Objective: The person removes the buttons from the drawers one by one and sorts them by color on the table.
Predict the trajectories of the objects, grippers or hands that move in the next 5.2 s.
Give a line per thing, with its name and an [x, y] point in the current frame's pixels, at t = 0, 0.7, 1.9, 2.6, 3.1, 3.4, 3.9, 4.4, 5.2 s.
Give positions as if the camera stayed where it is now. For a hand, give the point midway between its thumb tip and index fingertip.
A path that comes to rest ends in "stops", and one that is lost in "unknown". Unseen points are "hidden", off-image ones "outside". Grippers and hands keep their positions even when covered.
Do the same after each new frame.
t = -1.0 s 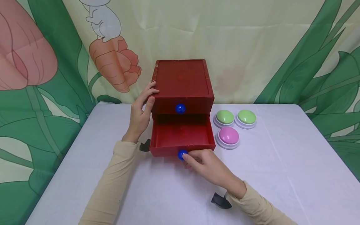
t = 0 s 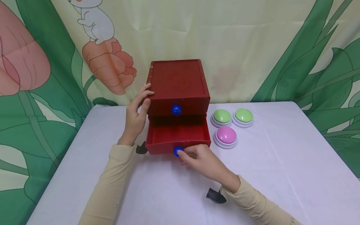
red drawer with blue knob: [178, 139] [177, 133] [177, 124] stops
right hand: [179, 159] [178, 148] [179, 131] [180, 129] [185, 133] [182, 135] [180, 137] [180, 138] [180, 142]

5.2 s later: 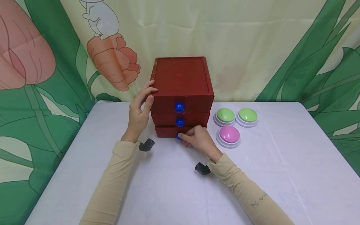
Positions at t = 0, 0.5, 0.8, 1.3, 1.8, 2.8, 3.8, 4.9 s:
red drawer with blue knob: [180, 133] [181, 137] [180, 140] [180, 142] [180, 144] [180, 154] stops
right hand: [182, 140] [183, 147] [183, 150] [182, 153] [183, 157] [182, 169] [185, 164] [184, 143]

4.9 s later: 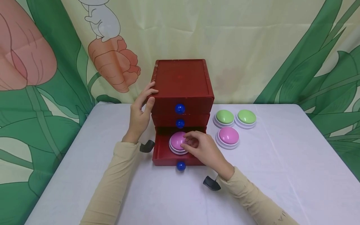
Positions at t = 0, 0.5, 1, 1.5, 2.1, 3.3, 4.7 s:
pink button with white base: [179, 142] [179, 142] [182, 143] [183, 143] [182, 144] [193, 143] [232, 135]
right hand: [184, 144] [181, 143] [180, 143] [180, 142] [179, 144] [194, 142] [233, 134]

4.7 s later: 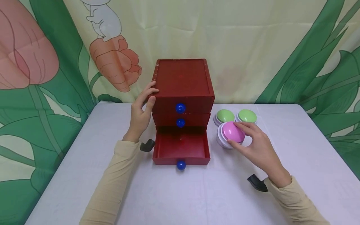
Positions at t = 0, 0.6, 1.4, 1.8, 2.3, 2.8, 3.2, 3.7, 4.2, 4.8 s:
pink button with white base: [232, 134] [241, 133] [250, 131] [253, 133] [253, 135] stops
right hand: [234, 134] [243, 132] [253, 130] [256, 130] [256, 132] [254, 134] [255, 133] [258, 129] [250, 129] [236, 135]

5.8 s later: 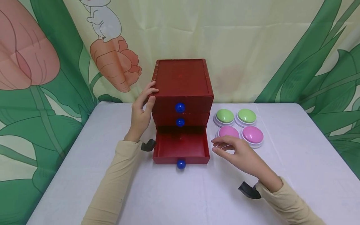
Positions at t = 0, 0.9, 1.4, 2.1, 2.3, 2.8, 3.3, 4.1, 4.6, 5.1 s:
right hand: [214, 148] [201, 161] [196, 168] [190, 170] [188, 171] [184, 172] [183, 171] [183, 169] [182, 166] [182, 165]

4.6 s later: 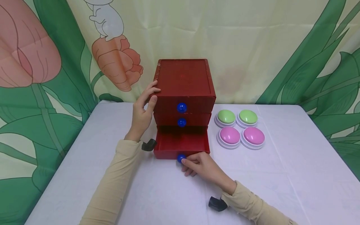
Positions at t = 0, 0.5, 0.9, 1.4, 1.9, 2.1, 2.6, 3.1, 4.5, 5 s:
red drawer with blue knob: [182, 146] [181, 146] [181, 145] [182, 143] [181, 140] [181, 139] [181, 138] [182, 136] [182, 131] [182, 131]
right hand: [183, 166] [183, 165] [183, 162] [183, 158] [182, 153] [183, 152] [182, 151] [183, 147] [183, 139] [184, 139]

